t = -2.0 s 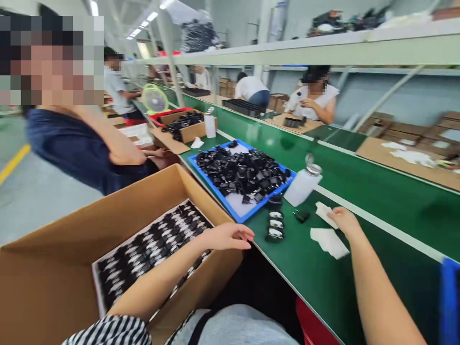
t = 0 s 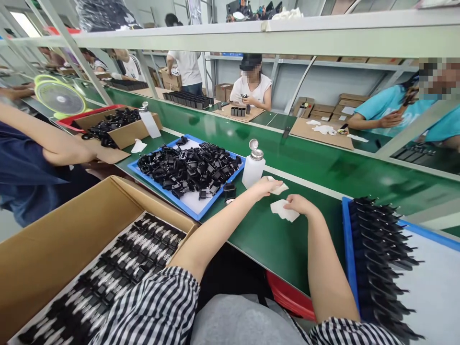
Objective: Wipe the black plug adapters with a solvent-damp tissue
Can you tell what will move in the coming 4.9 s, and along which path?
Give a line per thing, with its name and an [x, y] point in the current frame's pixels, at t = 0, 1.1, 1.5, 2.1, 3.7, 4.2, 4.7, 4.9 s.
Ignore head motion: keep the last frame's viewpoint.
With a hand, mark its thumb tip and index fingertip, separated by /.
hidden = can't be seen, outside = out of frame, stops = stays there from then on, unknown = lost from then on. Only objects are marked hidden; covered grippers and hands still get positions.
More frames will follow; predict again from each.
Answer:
white wiping tissue: [277, 187] [227, 171] [227, 172] [229, 175] [229, 177] [213, 178] [219, 179] [223, 174]
white plastic solvent bottle: [253, 170] [248, 171] [255, 165] [255, 158] [254, 171] [254, 170] [254, 170] [250, 167]
spare white tissue: [285, 210] [273, 203] stops
left hand: [282, 184]/[278, 180] [218, 165]/[226, 159] [218, 166]/[225, 159] [221, 169]/[225, 163] [218, 170]/[223, 165] [213, 176]/[212, 168] [213, 172]/[217, 167] [215, 169]/[220, 163]
right hand: [285, 207]/[288, 204] [245, 179]/[250, 162] [254, 171]/[250, 158] [256, 164]/[250, 153] [247, 174]/[249, 163] unknown

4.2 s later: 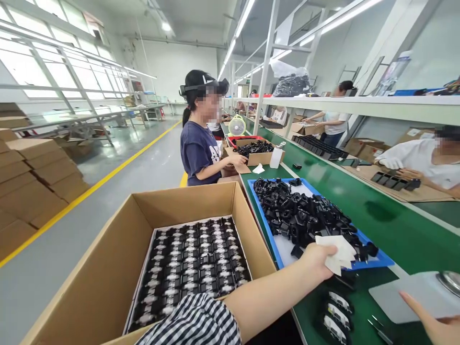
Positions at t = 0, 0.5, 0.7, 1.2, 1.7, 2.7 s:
white wiping tissue: [336, 252] [343, 258] [353, 258] [359, 267] [364, 271] [353, 265]
white plastic solvent bottle: [430, 302] [421, 296] [415, 286] [422, 294] [446, 301] hidden
left hand: [338, 250]/[340, 239] [338, 244]/[349, 243] [341, 242]/[354, 241] [351, 250]/[363, 251] [354, 253]/[367, 253] [348, 251]/[360, 251]

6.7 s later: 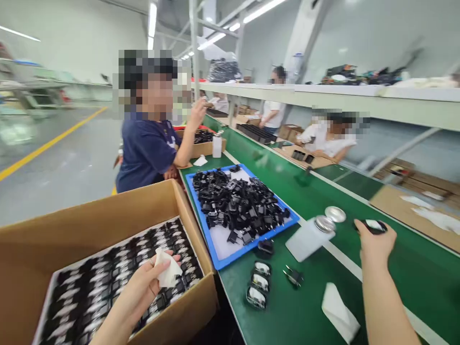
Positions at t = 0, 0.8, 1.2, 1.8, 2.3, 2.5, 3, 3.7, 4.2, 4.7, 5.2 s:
white wiping tissue: [167, 269] [203, 272] [247, 336] [288, 269] [270, 264] [259, 295] [264, 266] [325, 307] [292, 334] [298, 336] [291, 305]
row of black labelled plug adapters: [259, 284] [259, 284] [259, 284] [258, 280] [257, 281] [258, 277] [256, 281] [260, 279] [264, 284] [266, 285] [267, 296]
black labelled plug adapter: [374, 227] [297, 310] [281, 339] [281, 339] [281, 339] [281, 339] [281, 339] [281, 339] [274, 334] [270, 329] [265, 322]
left hand: [173, 261]/[173, 252] [206, 267]/[208, 262] outside/[247, 332] [258, 319]/[247, 245] [259, 312]/[251, 241] [258, 310]/[250, 240] [259, 309]/[248, 240] [259, 308]/[252, 241] [270, 340]/[256, 250] [271, 341]/[259, 258] [266, 338]/[262, 256]
right hand: [354, 215]/[371, 217] [280, 302]/[298, 288] outside/[256, 331] [291, 279]/[285, 265] [263, 277]/[254, 265] [265, 311]/[255, 297] [256, 270]/[251, 258] [325, 317]/[323, 300] [297, 342]/[298, 326] outside/[304, 328] [295, 307]/[292, 296]

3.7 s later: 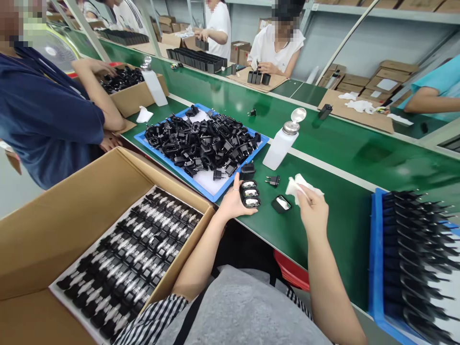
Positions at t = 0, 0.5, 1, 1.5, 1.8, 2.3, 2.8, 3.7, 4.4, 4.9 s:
white wiping tissue: [297, 188] [279, 212] [283, 211] [275, 199] [262, 180] [260, 180] [260, 180] [255, 210] [280, 205] [280, 205]
row of black labelled plug adapters: [250, 194] [254, 195] [256, 195] [259, 200] [257, 195] stops
black labelled plug adapter: [282, 203] [272, 210] [267, 212] [263, 211] [263, 209] [266, 211] [263, 213] hidden [263, 214] [263, 215]
left hand: [255, 210]/[236, 170] [267, 222]/[241, 175] [267, 222]/[245, 179] [264, 222]/[247, 177] [265, 222]/[247, 175] [264, 221]/[247, 174] [264, 224]/[258, 184] [260, 223]/[257, 186] [263, 224]/[258, 188] [257, 199]/[247, 179]
right hand: [298, 191]/[295, 183] [284, 212]/[283, 205] [289, 212]/[287, 204] [279, 196]/[275, 192] [266, 179]/[263, 177] [265, 179]/[260, 178] [266, 181]/[260, 180] [265, 219]/[251, 214] unknown

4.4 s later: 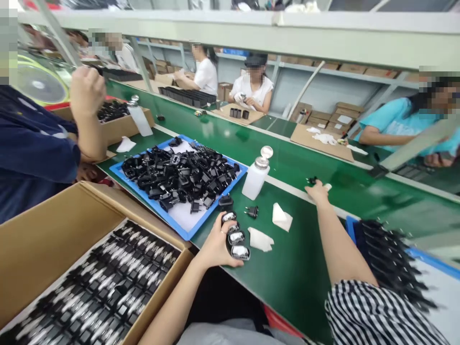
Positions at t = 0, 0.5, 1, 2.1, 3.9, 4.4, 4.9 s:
black two-pin plug piece: [252, 212] [252, 212] [252, 212] [236, 214] [236, 209] stops
left hand: [240, 265]/[236, 222] [233, 237]/[225, 213] [225, 223]/[228, 212] [225, 220]/[227, 210] [229, 225]/[225, 213] [229, 222]/[227, 214] unknown

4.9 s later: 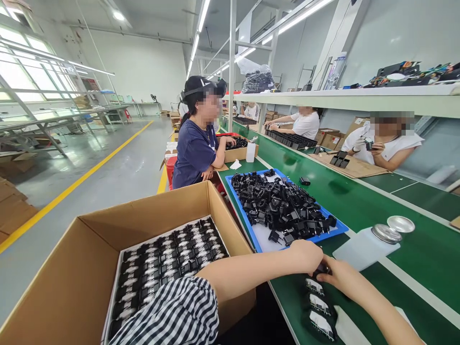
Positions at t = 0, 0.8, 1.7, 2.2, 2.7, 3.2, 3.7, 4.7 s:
black two-pin plug piece: [323, 269] [322, 269] [322, 267] [317, 266] [346, 286] [347, 263] [327, 285] [319, 281]
black adapter casing: hidden hidden hidden hidden [295, 209] [333, 261] [317, 281] [312, 277]
right hand: [321, 272]/[310, 261] [321, 272]/[315, 265] [322, 272]/[314, 269] [326, 276]/[322, 265] [349, 273]/[343, 267] [352, 278]/[341, 248] [326, 295]/[322, 275] [322, 290]/[315, 273]

